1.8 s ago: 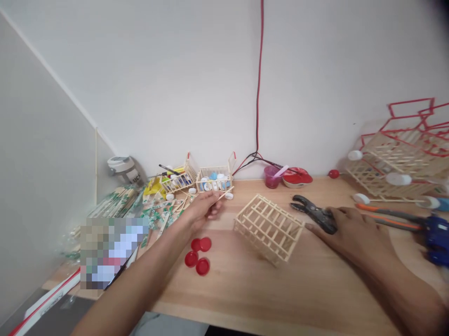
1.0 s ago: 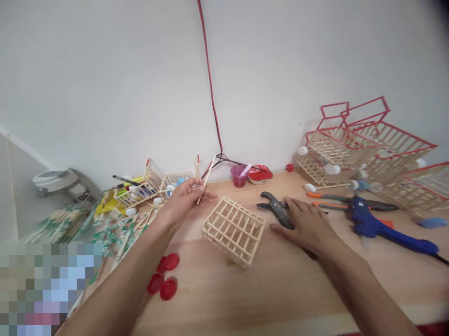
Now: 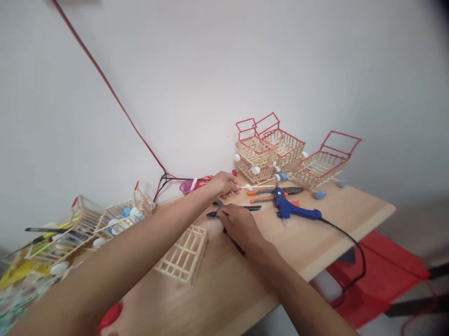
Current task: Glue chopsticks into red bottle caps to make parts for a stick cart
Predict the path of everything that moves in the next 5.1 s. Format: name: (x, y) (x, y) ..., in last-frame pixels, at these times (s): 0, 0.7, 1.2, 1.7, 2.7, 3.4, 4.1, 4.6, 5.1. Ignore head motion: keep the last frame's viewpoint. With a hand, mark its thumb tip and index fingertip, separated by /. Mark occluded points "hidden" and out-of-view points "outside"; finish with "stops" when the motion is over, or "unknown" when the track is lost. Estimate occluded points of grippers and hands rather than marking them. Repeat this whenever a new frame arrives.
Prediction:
short wooden stick: (249, 188) (263, 183) (262, 185) (262, 187) (265, 187) (188, 228) (187, 249) (193, 247) (196, 253)
left hand: (241, 188)/(239, 189) (259, 180)/(255, 183) unknown
right hand: (221, 212)/(219, 218) (224, 213)/(222, 217) (225, 215)/(221, 216) (224, 214)/(221, 217) (224, 215)/(219, 212) (221, 218)/(221, 225) (215, 219)/(212, 215) (207, 225)/(203, 220) (208, 224)/(205, 220)

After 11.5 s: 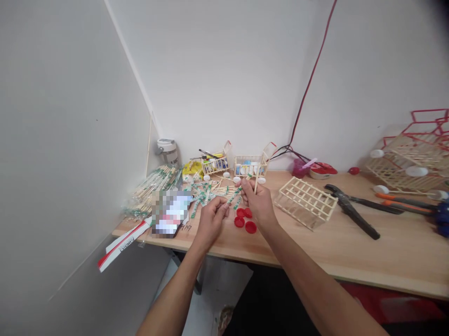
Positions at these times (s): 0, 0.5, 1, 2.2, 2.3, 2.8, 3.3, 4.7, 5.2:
short wooden stick: (257, 182) (270, 184) (413, 177) (329, 232) (323, 237) (286, 256) (290, 249) (282, 261) (282, 226)
wooden chopstick: (235, 194) (239, 191) (330, 178) (259, 233) (253, 239) (268, 273) (274, 262) (277, 253) (279, 215)
wooden chopstick: (235, 193) (239, 190) (330, 177) (257, 232) (251, 238) (260, 274) (214, 219) stops
clear and green chopstick wrapper: (232, 198) (233, 197) (215, 186) hidden hidden hidden hidden hidden hidden
left hand: (229, 204)/(227, 213) (230, 203)/(230, 210) (208, 185)/(212, 194) (249, 250)/(251, 229) (243, 237)/(253, 234) (278, 253)/(275, 259) (222, 204)/(220, 200) (287, 242)/(273, 248) (285, 219)/(279, 227)
right hand: (244, 179)/(236, 186) (250, 182)/(245, 187) (367, 157)/(366, 166) (291, 225)/(292, 232) (286, 235)/(286, 243) (263, 265)/(264, 275) (269, 253)/(268, 257) (277, 254)/(267, 268) (278, 232)/(279, 242)

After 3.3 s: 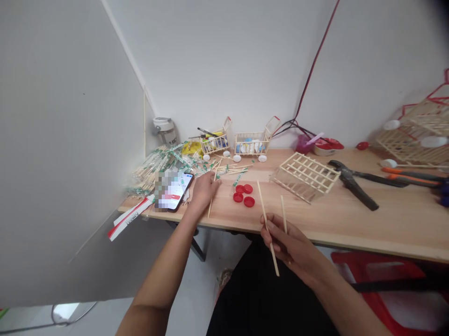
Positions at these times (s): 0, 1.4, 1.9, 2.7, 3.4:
short wooden stick: (284, 217) (275, 227) (277, 195) (271, 192) (272, 222)
wooden chopstick: (268, 229) (272, 220) (275, 185) (273, 182) (272, 212)
left hand: (220, 180)/(218, 176) (281, 210)/(268, 216) (281, 187)/(275, 196) (272, 190)/(274, 193) (283, 201)/(281, 204)
right hand: (264, 220)/(263, 225) (271, 221)/(261, 234) (273, 201)/(274, 210) (267, 204)/(268, 212) (266, 226)/(265, 234)

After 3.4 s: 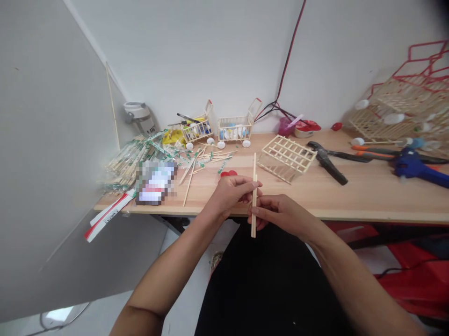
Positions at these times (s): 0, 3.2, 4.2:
short wooden stick: (255, 205) (236, 226) (208, 216)
wooden chopstick: (254, 195) (241, 214) (214, 204)
black cutting pliers: (327, 162) (274, 206) (239, 196)
left hand: (264, 184)/(262, 187) (253, 201)/(256, 206) (222, 194)/(226, 200)
right hand: (249, 209)/(249, 217) (284, 223)/(289, 230) (248, 207)/(252, 211)

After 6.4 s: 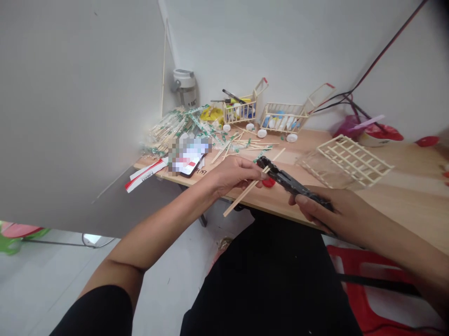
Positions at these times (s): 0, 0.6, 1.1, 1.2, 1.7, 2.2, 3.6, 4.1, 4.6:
short wooden stick: (246, 192) (242, 184) (233, 175) (232, 172) (223, 163) (222, 163) (217, 165) (231, 151) (250, 149)
wooden chopstick: (254, 182) (249, 174) (239, 166) (238, 164) (230, 155) (228, 156) (220, 164) (235, 153) (253, 152)
black cutting pliers: (290, 184) (283, 176) (272, 165) (271, 163) (259, 153) (253, 155) (275, 133) outside (394, 171)
left hand: (272, 177)/(267, 180) (264, 170)/(261, 175) (255, 159)/(252, 162) (253, 156)/(251, 159) (244, 151)/(241, 151) (240, 153)/(235, 154) (238, 149)/(234, 152) (255, 146)/(246, 152) (264, 150)/(260, 152)
right hand: (293, 196)/(303, 210) (284, 188)/(298, 205) (273, 172)/(283, 185) (272, 170)/(280, 182) (257, 159)/(275, 176) (251, 160)/(269, 175) (278, 133)/(293, 161) outside (390, 166)/(422, 181)

